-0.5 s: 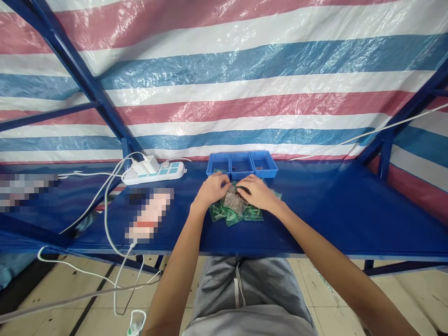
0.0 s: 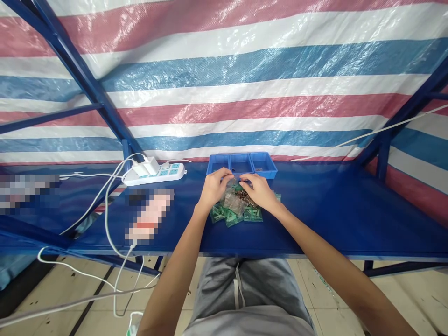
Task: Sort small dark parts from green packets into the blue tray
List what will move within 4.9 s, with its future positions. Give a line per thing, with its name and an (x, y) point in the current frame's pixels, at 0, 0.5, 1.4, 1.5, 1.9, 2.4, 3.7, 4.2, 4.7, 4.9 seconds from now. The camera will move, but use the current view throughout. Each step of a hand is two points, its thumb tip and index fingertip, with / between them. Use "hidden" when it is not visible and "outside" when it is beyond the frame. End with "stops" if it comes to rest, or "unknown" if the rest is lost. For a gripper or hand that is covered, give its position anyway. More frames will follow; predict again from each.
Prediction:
small clear packet: (234, 181) (240, 178) (239, 175) (239, 175) (240, 176) (259, 169) stops
green packet: hidden hidden hidden hidden (239, 187) (239, 187) (238, 185) (238, 183) (244, 173) (244, 173)
left hand: (232, 175)/(233, 177) (236, 184)/(242, 175) (237, 183)/(240, 175) (237, 183)/(241, 177) (236, 178)/(239, 177) (233, 179)/(237, 173) (236, 186)/(237, 186) (235, 179)/(238, 178) (237, 178)/(240, 172) (236, 177)/(238, 175)
right hand: (242, 182)/(238, 179) (245, 178)/(245, 183) (246, 177)/(242, 177) (247, 178)/(242, 175) (245, 178)/(244, 183) (266, 160)/(266, 163) (244, 188)/(239, 185) (244, 184)/(240, 177) (249, 175)/(247, 179) (248, 175)/(249, 180)

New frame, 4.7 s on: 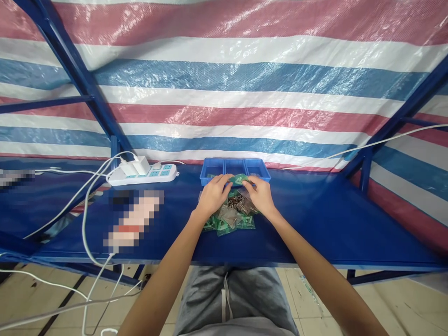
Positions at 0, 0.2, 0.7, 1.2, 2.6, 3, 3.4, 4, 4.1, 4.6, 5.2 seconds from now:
green packet: (239, 179) (239, 179) (239, 182) (238, 181) (239, 181) (235, 186) (238, 183) (214, 173) stops
left hand: (232, 184)/(235, 177) (231, 183)/(233, 181) (233, 188)/(236, 180) (231, 186)/(236, 180) (241, 190)/(239, 176) (230, 182)/(234, 175) (233, 185)/(239, 181) (207, 170)/(201, 164) (205, 171)/(200, 164) (212, 175)/(217, 172) (234, 192)/(234, 192)
right hand: (244, 181)/(242, 185) (243, 182)/(243, 186) (240, 183)/(246, 190) (241, 181)/(239, 189) (238, 193)/(240, 196) (241, 187)/(238, 182) (244, 183)/(240, 180) (234, 198)/(229, 200) (233, 199)/(229, 201) (237, 197)/(235, 201) (241, 190)/(236, 190)

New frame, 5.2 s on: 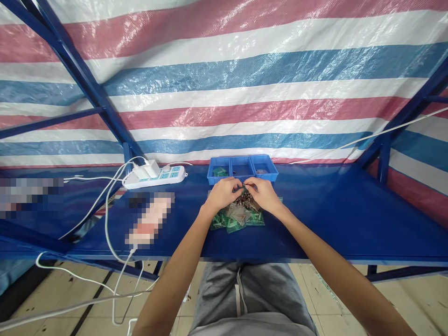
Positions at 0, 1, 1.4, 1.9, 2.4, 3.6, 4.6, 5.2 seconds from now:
left hand: (241, 189)/(242, 189) (244, 186)/(243, 187) (241, 185)/(243, 187) (245, 188)/(243, 190) (243, 185)/(243, 187) (243, 184)/(246, 181) (243, 185)/(244, 183) (231, 178)/(232, 172)
right hand: (248, 187)/(243, 187) (249, 186)/(242, 187) (246, 185)/(245, 189) (249, 183)/(245, 188) (248, 186)/(246, 191) (249, 186)/(245, 190) (247, 184)/(246, 189) (251, 173)/(247, 167)

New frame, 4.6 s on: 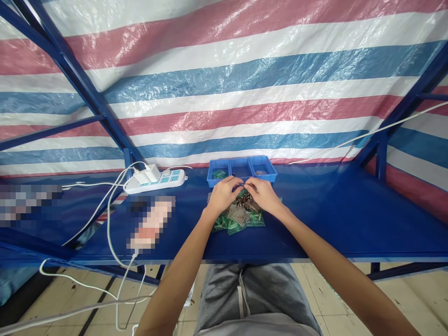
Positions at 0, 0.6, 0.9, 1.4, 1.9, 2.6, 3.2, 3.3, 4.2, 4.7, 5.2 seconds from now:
green packet: hidden (242, 193) (242, 193) (242, 193) (242, 191) (239, 185) (239, 182) stops
left hand: (242, 186)/(244, 185) (230, 180)/(231, 174) (234, 186)/(238, 185) (238, 191)/(242, 188) (238, 190)/(243, 187) (235, 181)/(240, 181) (236, 180)/(236, 175) (236, 180)/(235, 176) (237, 180)/(237, 176) (244, 188)/(241, 172) (243, 183)/(240, 173)
right hand: (246, 185)/(246, 190) (250, 174)/(246, 169) (246, 186)/(242, 187) (250, 189)/(251, 191) (250, 189)/(247, 186) (246, 183)/(246, 185) (245, 182)/(249, 184) (244, 182)/(249, 184) (247, 178)/(251, 180) (247, 178)/(249, 178) (250, 175)/(247, 178)

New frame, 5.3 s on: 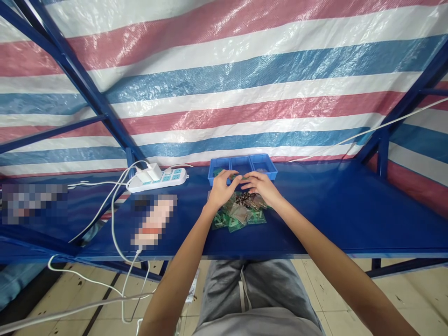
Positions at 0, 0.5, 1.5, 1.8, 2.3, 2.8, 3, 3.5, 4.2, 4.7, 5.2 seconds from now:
left hand: (241, 177)/(239, 175) (237, 175)/(237, 176) (234, 175)/(235, 178) (236, 175)/(235, 174) (237, 178)/(237, 173) (245, 183)/(247, 176) (243, 179)/(244, 177) (237, 175)/(235, 182) (235, 186)/(235, 186) (243, 188)/(236, 185) (237, 178)/(235, 184)
right hand: (247, 177)/(244, 178) (242, 181)/(244, 187) (243, 180)/(246, 187) (244, 177)/(246, 184) (241, 180)/(246, 187) (245, 175)/(249, 185) (245, 175)/(244, 181) (243, 178)/(246, 174) (245, 176)/(245, 181) (242, 178)/(237, 180) (241, 182)/(241, 177)

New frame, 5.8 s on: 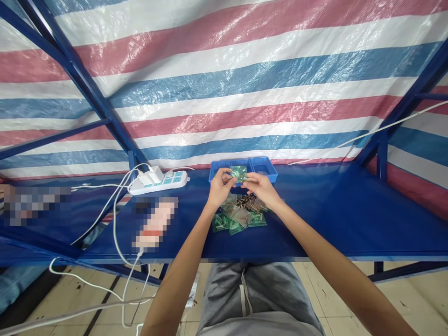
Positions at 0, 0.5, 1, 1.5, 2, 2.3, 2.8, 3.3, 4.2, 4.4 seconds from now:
green packet: (238, 174) (220, 176) stops
small dark part: hidden hidden hidden hidden hidden (240, 198) (241, 185) stops
left hand: (236, 178)/(231, 172) (222, 177)/(223, 173) (225, 178)/(223, 176) (226, 180)/(228, 177) (232, 180)/(238, 178) (233, 179)/(237, 179) (237, 185)/(240, 183) (245, 188)/(243, 190) (242, 185)/(243, 185) (243, 187)/(243, 185)
right hand: (243, 183)/(242, 178) (243, 189)/(239, 191) (242, 191)/(239, 194) (242, 196)/(240, 200) (242, 198)/(240, 203) (242, 198)/(240, 202) (244, 187)/(241, 189) (247, 184)/(244, 187) stops

